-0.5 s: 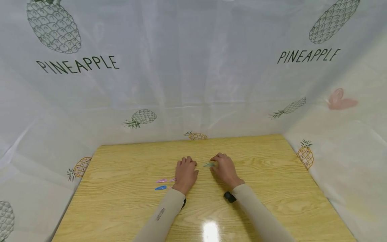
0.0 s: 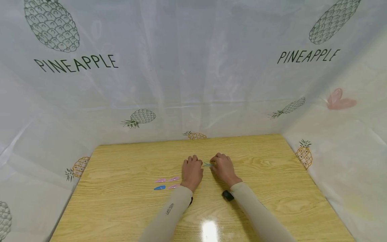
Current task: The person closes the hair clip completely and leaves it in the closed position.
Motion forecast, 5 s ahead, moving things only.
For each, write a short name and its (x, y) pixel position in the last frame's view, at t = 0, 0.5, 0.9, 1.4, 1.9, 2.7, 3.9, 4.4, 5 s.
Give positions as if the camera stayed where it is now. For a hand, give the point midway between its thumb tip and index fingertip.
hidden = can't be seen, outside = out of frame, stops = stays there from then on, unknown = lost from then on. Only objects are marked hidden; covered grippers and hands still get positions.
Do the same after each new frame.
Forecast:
light blue hair clip: (207, 165) (206, 166) (199, 169) (194, 178) (192, 182) (193, 183) (185, 177) stops
left hand: (203, 170) (204, 172) (198, 172) (191, 181) (189, 186) (189, 188) (184, 181) stops
right hand: (211, 167) (211, 169) (205, 173) (198, 180) (195, 185) (195, 187) (188, 180) (187, 179) (191, 176)

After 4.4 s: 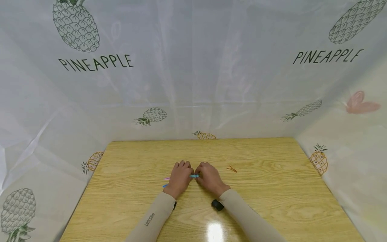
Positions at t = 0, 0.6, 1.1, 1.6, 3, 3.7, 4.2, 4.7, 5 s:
orange hair clip: (232, 169) (232, 169) (231, 168) (230, 168) (220, 172) (204, 178) (201, 185) stops
left hand: (194, 180) (195, 180) (209, 176) (222, 172) (218, 177) (202, 183) (199, 190) stops
right hand: (196, 179) (200, 176) (222, 170) (232, 169) (224, 178) (209, 184) (204, 189) stops

